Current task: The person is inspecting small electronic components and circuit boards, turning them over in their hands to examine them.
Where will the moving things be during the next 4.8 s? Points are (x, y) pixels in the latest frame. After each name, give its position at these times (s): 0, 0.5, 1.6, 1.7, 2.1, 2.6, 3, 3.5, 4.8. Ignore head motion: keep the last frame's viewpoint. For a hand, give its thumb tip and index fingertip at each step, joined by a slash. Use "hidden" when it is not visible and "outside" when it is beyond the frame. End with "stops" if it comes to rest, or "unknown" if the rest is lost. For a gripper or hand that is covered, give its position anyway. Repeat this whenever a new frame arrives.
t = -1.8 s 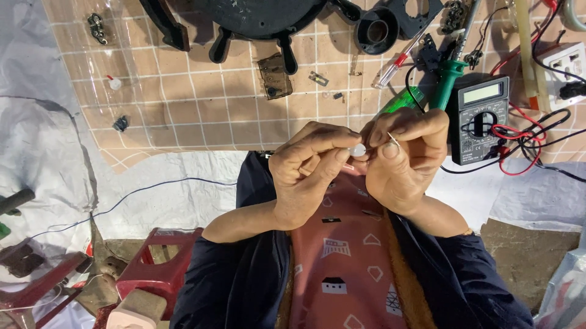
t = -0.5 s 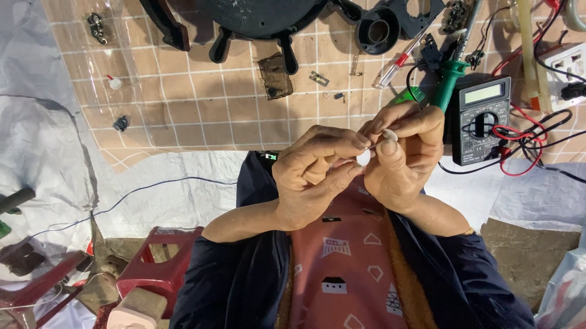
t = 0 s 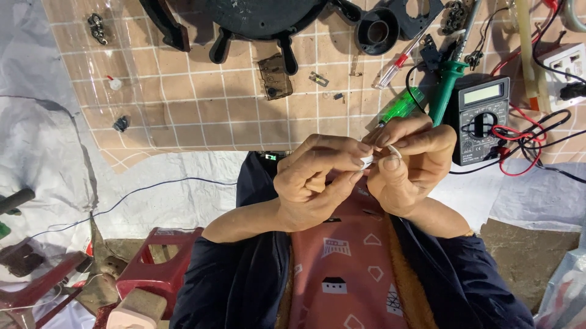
small white plastic gear: (365, 162) (366, 163) (361, 155) (362, 155) (362, 158) (358, 159) (362, 161) (361, 161) (353, 154)
white gear with thin metal shaft: (394, 152) (395, 152) (400, 146) (399, 150) (402, 155) (394, 148) (402, 150) (395, 149) (379, 145)
left hand: (365, 167)/(358, 153) (370, 168)/(364, 153) (361, 159)/(355, 151) (364, 158)/(358, 150) (366, 166)/(355, 152) (364, 167)/(351, 151) (369, 170)/(358, 153) (367, 169)/(355, 149) (355, 158)/(346, 134)
right hand: (392, 153)/(409, 147) (395, 155)/(411, 147) (397, 152)/(413, 144) (394, 154)/(412, 146) (395, 158)/(420, 157) (386, 150)/(407, 146) (394, 152)/(415, 145) (387, 152)/(407, 143) (375, 144)/(386, 141)

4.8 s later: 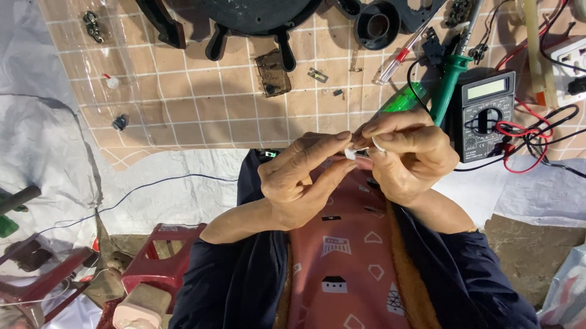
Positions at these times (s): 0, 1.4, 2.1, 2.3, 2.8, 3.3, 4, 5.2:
small white plastic gear: (351, 154) (347, 173) (344, 170) (347, 173) (347, 172) (338, 165) (335, 159) (320, 88)
left hand: (353, 157)/(343, 134) (350, 181)/(354, 161) (352, 174)/(351, 155) (345, 171)/(346, 158) (352, 175)/(351, 160) (332, 166)/(342, 151) (332, 161)/(341, 145) (319, 92)/(322, 77)
right hand: (374, 143)/(385, 140) (367, 191)/(370, 180) (356, 145)/(359, 160) (352, 145)/(362, 159) (354, 150)/(360, 161) (347, 150)/(352, 150) (357, 138)/(358, 149) (334, 85)/(325, 83)

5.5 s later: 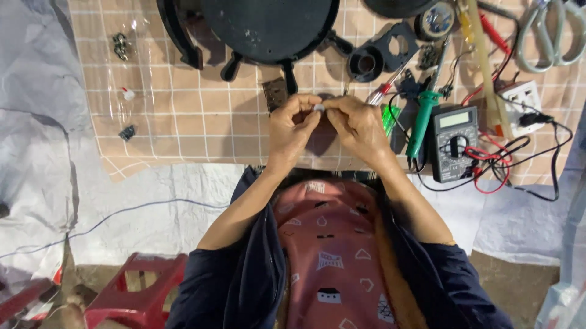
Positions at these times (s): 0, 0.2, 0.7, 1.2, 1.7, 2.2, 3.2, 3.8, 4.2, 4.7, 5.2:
small white plastic gear: (319, 108) (319, 107) (322, 108) (327, 114) (323, 116) (330, 136) (349, 190) (354, 225) (351, 216) (349, 220) (347, 215)
white gear with thin metal shaft: hidden hidden hidden hidden hidden hidden (366, 194) (376, 219) (373, 218) (370, 217) (367, 216)
left hand: (319, 112)/(321, 99) (320, 112)/(321, 101) (322, 115)/(326, 104) (325, 118)/(330, 109) (320, 121)/(325, 112) (323, 118)/(326, 112) (344, 197)/(355, 180) (361, 235)/(363, 219) (355, 228)/(357, 208) (356, 229)/(355, 212) (351, 226)/(352, 208)
right hand: (330, 110)/(321, 107) (326, 108)/(322, 103) (329, 108)/(323, 109) (336, 117)/(328, 118) (330, 116)/(324, 119) (336, 115)/(328, 118) (364, 195)/(363, 186) (370, 219)/(369, 214) (365, 221)/(366, 214) (367, 214)/(366, 210) (364, 220)/(364, 209)

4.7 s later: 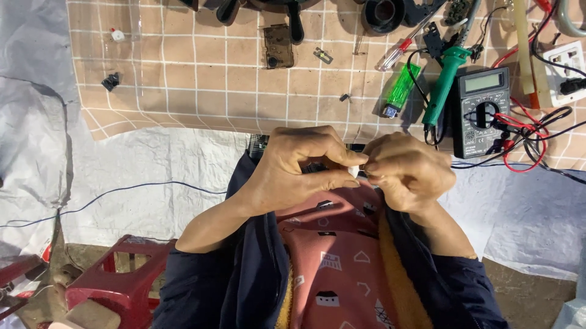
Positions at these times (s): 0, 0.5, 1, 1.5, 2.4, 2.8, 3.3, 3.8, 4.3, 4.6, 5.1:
small white plastic gear: (353, 171) (352, 165) (352, 147) (295, 109) (284, 122) (321, 133) (351, 152) (349, 153) (353, 156) (359, 164) (360, 173)
white gear with thin metal shaft: (379, 174) (375, 173) (373, 168) (311, 117) (302, 131) (341, 147) (374, 171) (371, 170) (376, 172) (381, 180) (385, 184)
left hand: (361, 183)/(361, 160) (355, 181)/(358, 155) (351, 161)/(361, 142) (296, 118)/(300, 107) (285, 128)/(290, 120) (321, 143)/(329, 128) (351, 165)/(359, 146) (349, 164)/(356, 147) (353, 169)/(359, 150) (361, 178)/(369, 158) (357, 186)/(364, 163)
right hand: (375, 170)/(375, 169) (372, 176)/(372, 166) (380, 170)/(371, 157) (342, 172)/(331, 163) (347, 145)/(335, 136) (328, 175)/(331, 172) (392, 163)/(390, 163) (392, 158)/(387, 161) (404, 168)/(391, 166) (389, 172)/(380, 173) (390, 175)/(383, 180)

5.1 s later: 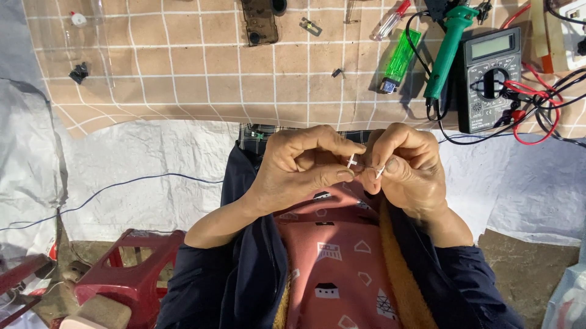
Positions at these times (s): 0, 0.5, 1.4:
small white plastic gear: (352, 161) (352, 161) (342, 148)
white gear with thin metal shaft: (380, 172) (380, 172) (372, 156)
left hand: (348, 176)/(355, 150) (353, 172)/(360, 148) (347, 160)/(349, 134)
right hand: (384, 162)/(378, 166) (384, 163)/(378, 167) (390, 159)/(393, 152)

